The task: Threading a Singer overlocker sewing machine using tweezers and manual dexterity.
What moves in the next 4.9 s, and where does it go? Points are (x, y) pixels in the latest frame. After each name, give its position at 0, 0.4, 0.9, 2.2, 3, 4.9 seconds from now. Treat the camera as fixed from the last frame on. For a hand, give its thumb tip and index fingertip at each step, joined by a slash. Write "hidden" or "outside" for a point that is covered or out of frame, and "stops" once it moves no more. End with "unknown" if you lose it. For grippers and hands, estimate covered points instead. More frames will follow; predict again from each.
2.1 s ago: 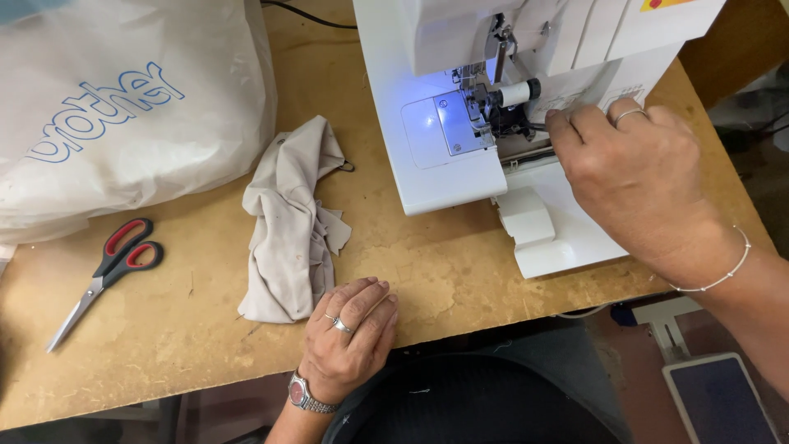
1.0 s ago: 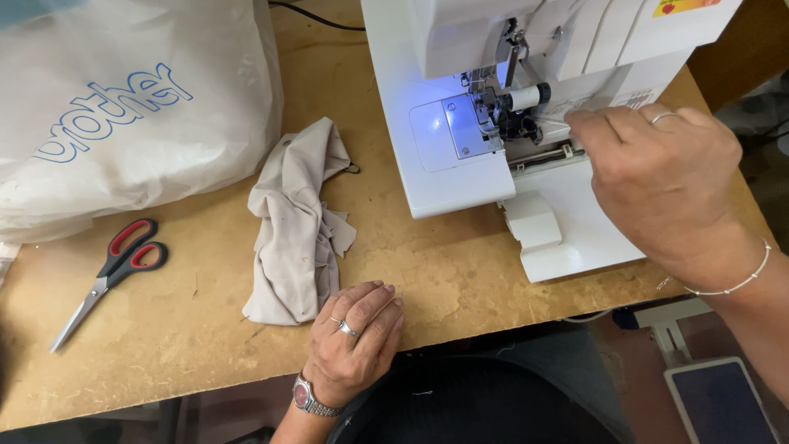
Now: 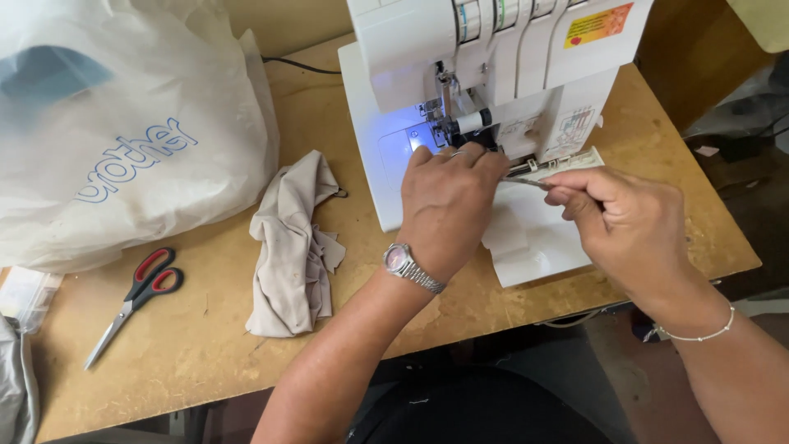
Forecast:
metal tweezers: (533, 184) (536, 166) (503, 143) (502, 145) (554, 203) hidden
thin sewing thread: hidden (489, 169) (475, 154) (458, 158) (465, 163) (481, 169)
left hand: (479, 177)/(491, 183) (479, 181)/(484, 183) (466, 170)/(461, 167) (428, 172)/(433, 180) (484, 198)/(488, 213) (470, 180)/(477, 179)
right hand: (557, 187)/(545, 180) (501, 175)/(501, 161) (482, 154)/(481, 131) (474, 163)/(471, 139) (509, 196)/(516, 188) (427, 381)/(455, 410)

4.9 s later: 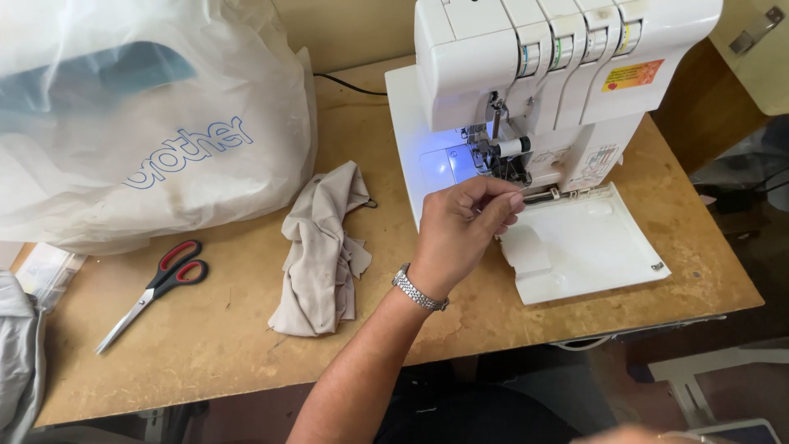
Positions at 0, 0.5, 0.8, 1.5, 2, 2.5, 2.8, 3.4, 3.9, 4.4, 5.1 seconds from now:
metal tweezers: hidden (576, 178) (568, 168) (534, 195) (544, 172) (521, 158) (521, 157) (520, 156) (529, 158) (552, 196) (632, 204)
thin sewing thread: (524, 187) (521, 184) (525, 181) (510, 173) (507, 165) hidden hidden hidden hidden hidden hidden
left hand: (514, 196)/(519, 196) (518, 194)/(522, 200) (514, 186)/(517, 190) (509, 181)/(512, 181) (485, 199)/(469, 184) (451, 198)/(442, 230) (446, 197)/(441, 231) (443, 195)/(439, 231) (446, 193)/(444, 220) (500, 201)/(514, 198) (530, 207)/(510, 174)
right hand: (478, 373)/(504, 402) (531, 175)/(530, 182) (570, 194)/(563, 189) (543, 210)/(542, 198) (566, 178)/(555, 170) (539, 156)/(532, 155) (533, 155)/(531, 156) (531, 152)/(536, 154) (545, 158)/(546, 159) (570, 197)/(566, 191) (606, 196)/(600, 190)

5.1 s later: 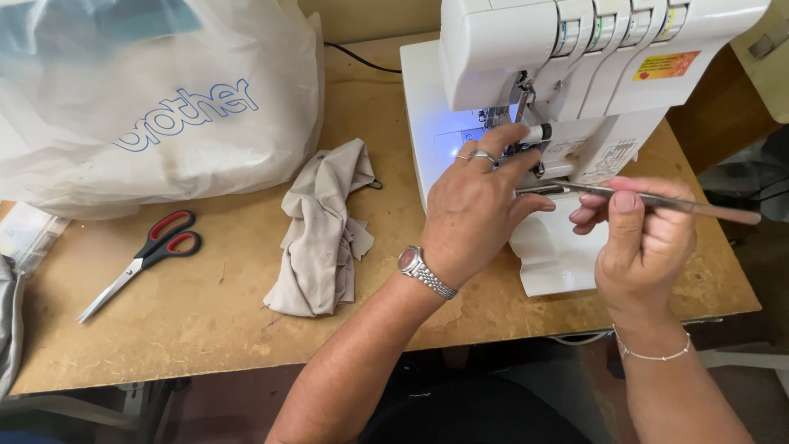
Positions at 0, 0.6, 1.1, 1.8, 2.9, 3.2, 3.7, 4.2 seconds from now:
metal tweezers: (653, 200) (605, 143) (598, 139) (596, 140) (594, 139) (592, 141) (606, 154) (611, 155)
left hand: (546, 197)/(529, 161) (494, 188)/(476, 188) (489, 186)/(472, 187) (489, 186)/(472, 187) (491, 187)/(474, 188) (490, 187)/(474, 188) (492, 181)/(487, 174) (505, 179)/(494, 156)
right hand: (628, 190)/(621, 184) (591, 137)/(599, 139) (577, 132)/(586, 134) (577, 134)/(583, 142) (572, 133)/(574, 145) (573, 135)/(578, 141) (597, 148)/(603, 149) (601, 150)/(607, 151)

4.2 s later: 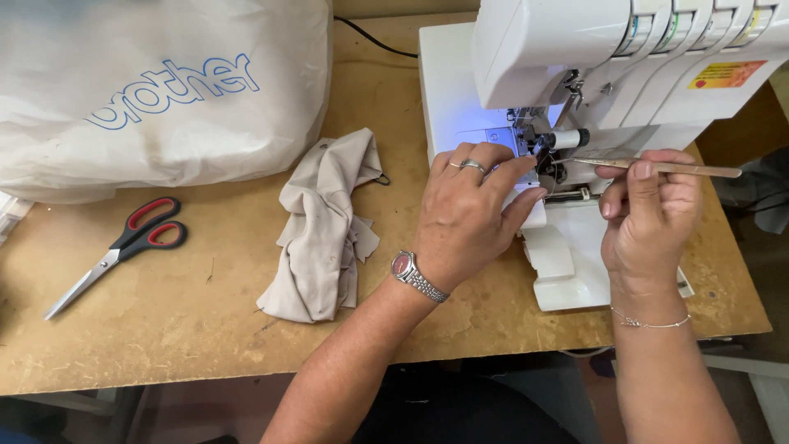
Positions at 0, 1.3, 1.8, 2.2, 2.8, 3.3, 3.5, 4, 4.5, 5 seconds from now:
metal tweezers: (651, 166) (630, 159) (623, 157) (621, 157) (620, 156) (619, 158) (619, 158) (619, 158) (653, 182) (683, 202)
left hand: (539, 189)/(528, 162) (525, 198)/(508, 187) (525, 197)/(507, 186) (525, 197)/(507, 187) (524, 197)/(507, 185) (524, 197)/(506, 186) (524, 197)/(506, 185) (523, 196)/(506, 187) (527, 198)/(513, 185) (632, 248)/(628, 247)
right hand: (642, 160)/(645, 162) (613, 149)/(620, 153) (606, 147)/(610, 153) (605, 146)/(607, 153) (609, 146)/(606, 153) (611, 149)/(610, 151) (604, 147)/(601, 144) (603, 148)/(603, 154) (658, 179)/(664, 183) (691, 203)/(697, 203)

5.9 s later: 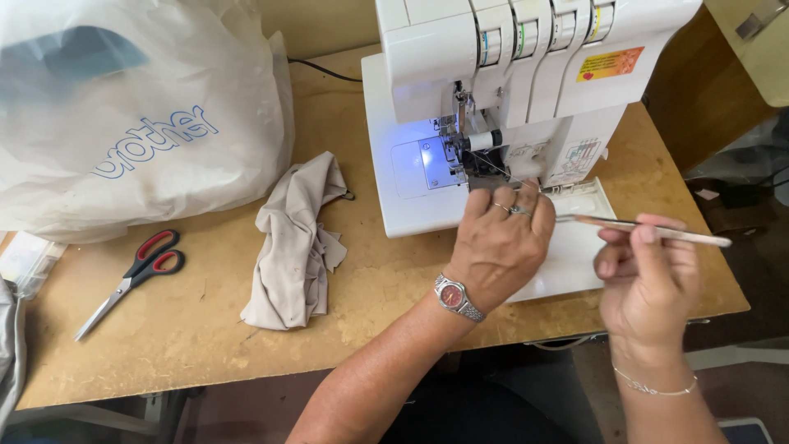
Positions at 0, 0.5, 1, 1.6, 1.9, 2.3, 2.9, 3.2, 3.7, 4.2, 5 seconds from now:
metal tweezers: (641, 228) (681, 189) hidden hidden hidden hidden hidden hidden hidden hidden hidden
beige fabric scrap: (295, 243) (295, 243) (295, 243) (309, 251) (267, 238) (290, 224) (261, 219) (246, 248) (256, 252) (240, 257) (240, 257)
white hinged overlocker front cover: (570, 247) (570, 247) (570, 247) (570, 247) (570, 247) (570, 247) (570, 247) (570, 247) (570, 247) (577, 220) (533, 243)
left hand: (528, 200)/(535, 203) (522, 225)/(526, 226) (513, 287)/(505, 293) (288, 220)/(292, 214) (217, 160)/(221, 164) (348, 207)/(346, 205) (149, 156)/(165, 180) (177, 225)/(141, 212) (262, 259)/(253, 253) (516, 253)/(538, 230) (432, 346)/(442, 337)
right hand: (643, 227)/(643, 222) (665, 188)/(674, 189) (640, 189)/(644, 186) (559, 257)/(557, 255) (612, 221)/(610, 217) (620, 197)/(641, 190) (628, 192)/(626, 176) (712, 183)/(692, 171) (620, 235)/(624, 192) (611, 218)/(622, 173) unknown

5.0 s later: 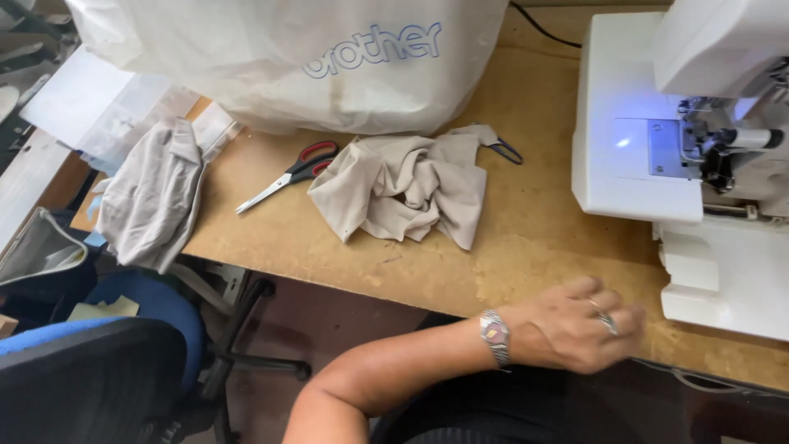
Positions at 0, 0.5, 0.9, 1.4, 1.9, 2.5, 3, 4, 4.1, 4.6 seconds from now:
metal tweezers: hidden outside outside (785, 286) outside outside outside (658, 137) (667, 119) (732, 255)
beige fabric scrap: (404, 187) (385, 183) (417, 177) (428, 199) (426, 201) (421, 199) (423, 200) (463, 205) (480, 202) (492, 179)
left hand: (634, 339)/(631, 333) (475, 137)/(484, 133) (611, 70)/(615, 73) (633, 181)/(637, 169) (668, 170)/(662, 171) (617, 174)/(609, 173) (631, 186)/(627, 179) (633, 134)/(658, 121) (630, 127)/(654, 114) (647, 109)/(643, 119)

